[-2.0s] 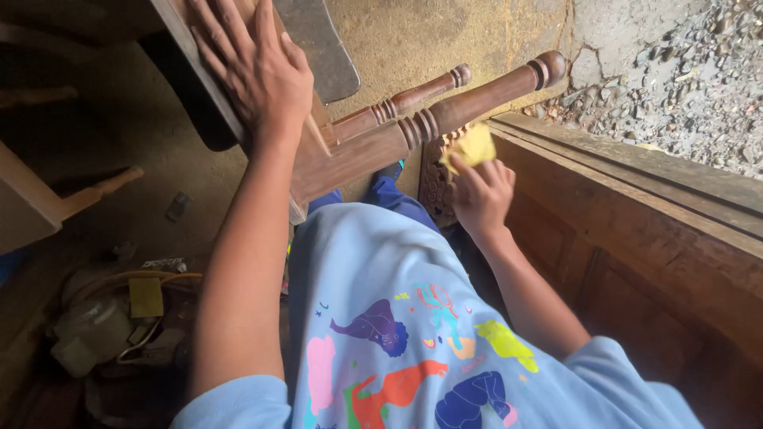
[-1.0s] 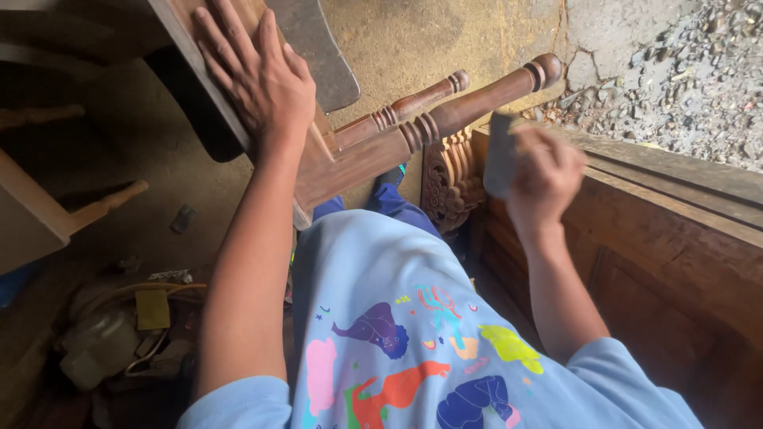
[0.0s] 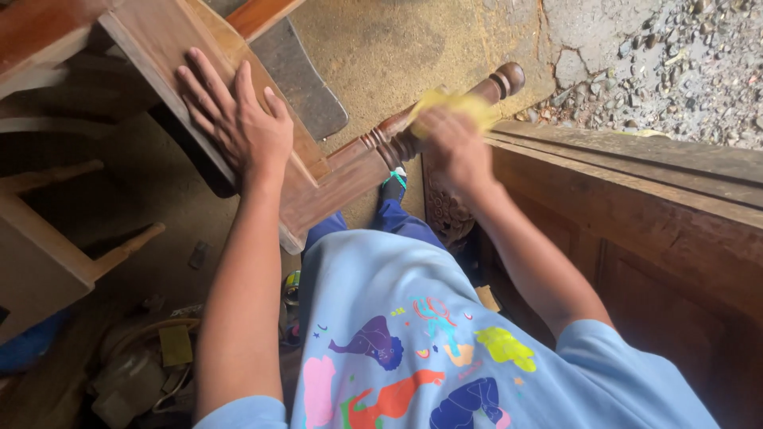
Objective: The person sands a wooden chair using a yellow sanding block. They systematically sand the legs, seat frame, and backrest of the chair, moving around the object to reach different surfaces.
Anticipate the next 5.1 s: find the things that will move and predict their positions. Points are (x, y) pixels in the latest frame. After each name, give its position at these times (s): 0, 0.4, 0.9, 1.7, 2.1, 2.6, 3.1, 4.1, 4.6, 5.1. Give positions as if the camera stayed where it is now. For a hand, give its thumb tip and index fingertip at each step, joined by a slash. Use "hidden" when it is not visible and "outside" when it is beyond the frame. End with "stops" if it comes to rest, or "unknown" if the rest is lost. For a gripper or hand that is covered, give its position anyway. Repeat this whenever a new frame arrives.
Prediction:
yellow sandpaper sheet: (454, 116) (492, 85) (463, 108) (436, 132) (481, 124) (479, 118) (422, 139) (520, 59) (487, 73) (497, 70)
left hand: (268, 98)/(244, 61) (270, 95)/(249, 61) (278, 92)/(254, 62) (276, 96)/(269, 80) (265, 112)/(247, 87) (260, 113)/(242, 91) (343, 139)/(338, 137) (438, 151)/(411, 126) (432, 158)/(412, 128) (435, 167)/(403, 131)
right hand: (435, 140)/(417, 118) (474, 105)/(469, 86) (447, 140)/(440, 111) (436, 173)/(418, 151) (469, 143)/(444, 130) (462, 136)/(433, 117) (408, 159)/(387, 142) (503, 83)/(504, 82) (478, 79)/(480, 79) (469, 83)/(481, 83)

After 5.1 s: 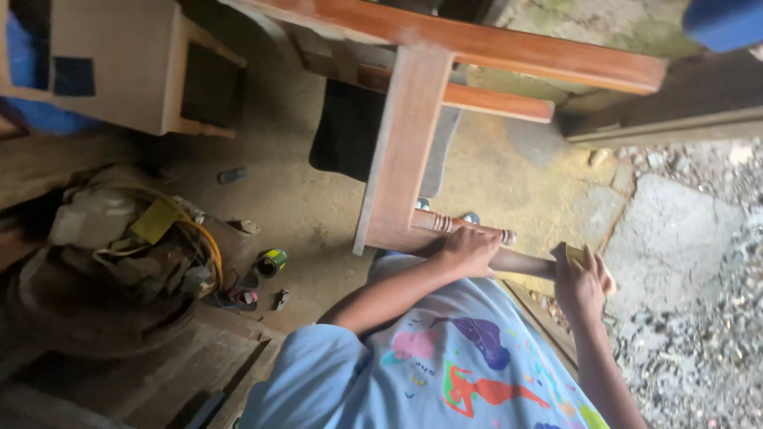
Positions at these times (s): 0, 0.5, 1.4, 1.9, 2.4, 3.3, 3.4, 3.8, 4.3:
yellow sandpaper sheet: (577, 262) (582, 258) (603, 295) (592, 260) (594, 254) (590, 255) (589, 261) (564, 267) hidden
left hand: (491, 281)/(491, 242) (480, 102)/(431, 46) (508, 273)/(506, 244) (507, 274)/(504, 249) (507, 274)/(505, 249) (510, 275)/(506, 247) (511, 276)/(506, 248) (521, 282)/(521, 249) (523, 287)/(520, 256)
right hand: (555, 254)/(558, 260) (562, 275)/(564, 261) (589, 315)/(594, 300) (564, 267)/(571, 252) (574, 271)/(587, 253) (566, 265)/(577, 248) (575, 274)/(578, 258) (565, 268)/(572, 256) (549, 299)/(560, 282)

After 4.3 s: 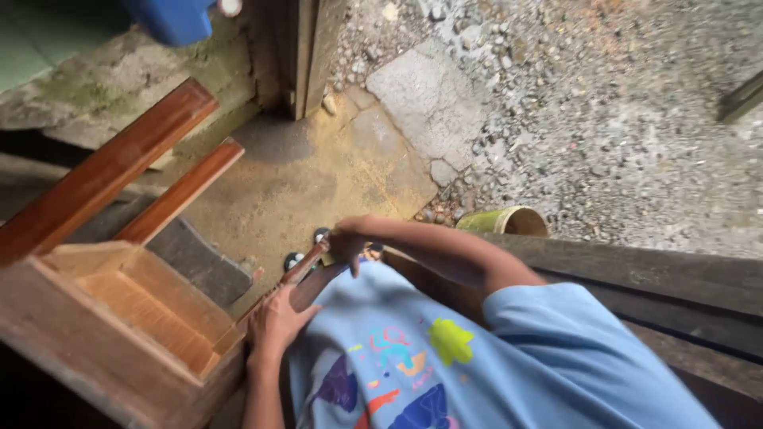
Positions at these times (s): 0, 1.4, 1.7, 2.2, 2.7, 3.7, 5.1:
yellow sandpaper sheet: hidden (343, 197) (361, 227) (348, 204) (316, 304) (361, 255) (251, 168)
left hand: (320, 308)/(297, 289) (330, 280)/(326, 251) (326, 287)/(320, 255) (321, 299)/(314, 271) (314, 313)/(301, 292) (289, 351)/(283, 324) (273, 334)/(283, 338)
right hand: (358, 277)/(355, 253) (349, 198)/(341, 197) (362, 219)/(345, 237) (357, 210)/(343, 215) (336, 302)/(296, 311) (365, 247)/(340, 267) (233, 168)/(241, 158)

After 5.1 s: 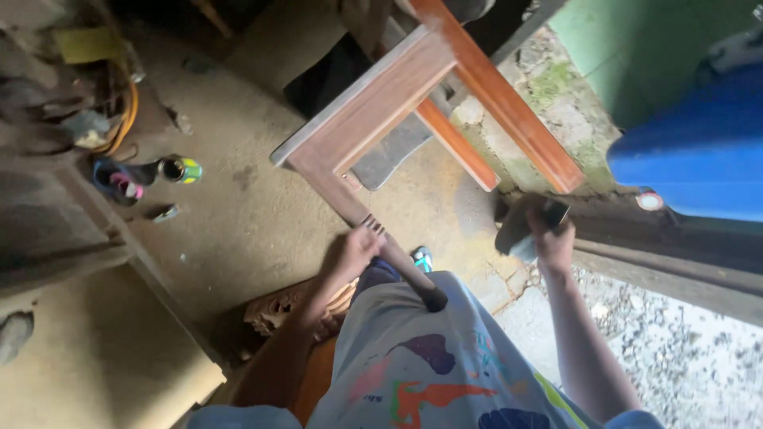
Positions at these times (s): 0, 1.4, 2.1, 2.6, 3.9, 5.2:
yellow sandpaper sheet: (528, 225) (588, 175) (593, 173) (600, 201) (550, 133) (516, 98)
left hand: (388, 242)/(376, 247) (400, 98)/(369, 72) (394, 104)/(371, 77) (390, 107)/(367, 80) (379, 93)/(345, 75) (374, 94)/(338, 76)
right hand: (530, 212)/(535, 218) (553, 172)/(570, 146) (569, 173)/(576, 150) (604, 214)/(614, 182) (529, 147)/(535, 109) (490, 115)/(484, 83)

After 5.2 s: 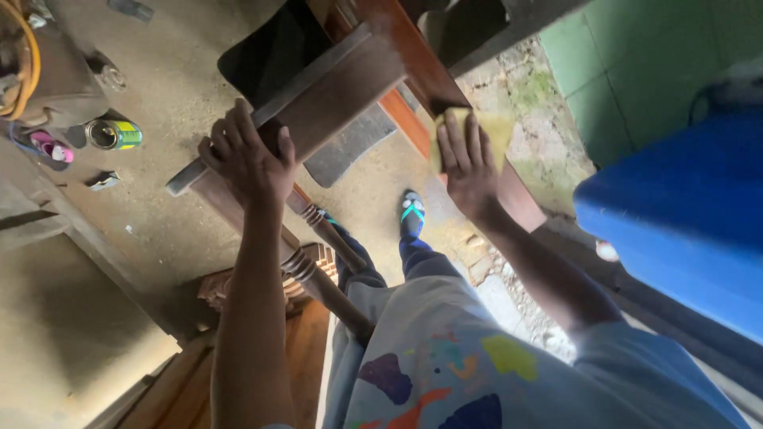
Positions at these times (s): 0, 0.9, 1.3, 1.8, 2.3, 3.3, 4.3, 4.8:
yellow sandpaper sheet: (472, 143) (467, 128) (524, 194) (536, 208) (527, 200) (516, 224) (536, 241) (517, 215)
left hand: (290, 128)/(241, 101) (293, 123)/(248, 96) (293, 122)/(250, 99) (299, 124)/(257, 100) (296, 125)/(254, 100) (324, 275)/(320, 236) (328, 352)/(340, 345) (239, 285)/(262, 290)
right hand: (442, 157)/(436, 121) (446, 140)/(470, 96) (505, 211)/(513, 164) (511, 217)/(519, 186) (497, 211)/(515, 176) (484, 221)/(509, 198) (498, 234)/(528, 213) (489, 191)/(521, 185)

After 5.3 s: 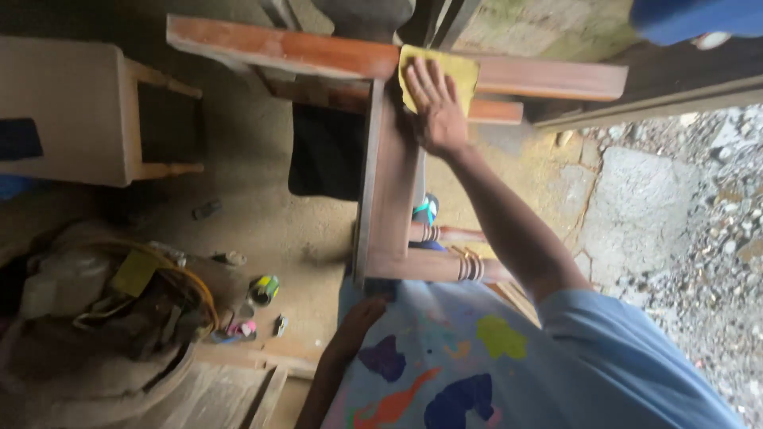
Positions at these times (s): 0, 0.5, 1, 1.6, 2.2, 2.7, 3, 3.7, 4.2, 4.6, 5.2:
yellow sandpaper sheet: (438, 81) (354, 132) (321, 67) (455, 26) (571, 59) (592, 78) (565, 60) (485, 40) (409, 51) (433, 44) (489, 55)
left hand: (384, 306)/(393, 297) (295, 237)/(300, 204) (296, 86)/(316, 79) (432, 64)/(463, 49) (548, 79)/(577, 79) (592, 90)/(599, 92) (544, 88)/(567, 84) (458, 47)/(455, 38) (389, 61)/(376, 39) (412, 62)/(392, 37) (462, 68)/(455, 46)
right hand: (433, 105)/(425, 65) (361, 151)/(360, 141) (412, 188)/(431, 174) (406, 169)/(421, 170) (420, 169)/(432, 175) (425, 172)/(439, 179) (421, 176)/(436, 177) (413, 174)/(426, 175) (411, 172)/(423, 174) (409, 172)/(421, 175) (413, 166)/(436, 167)

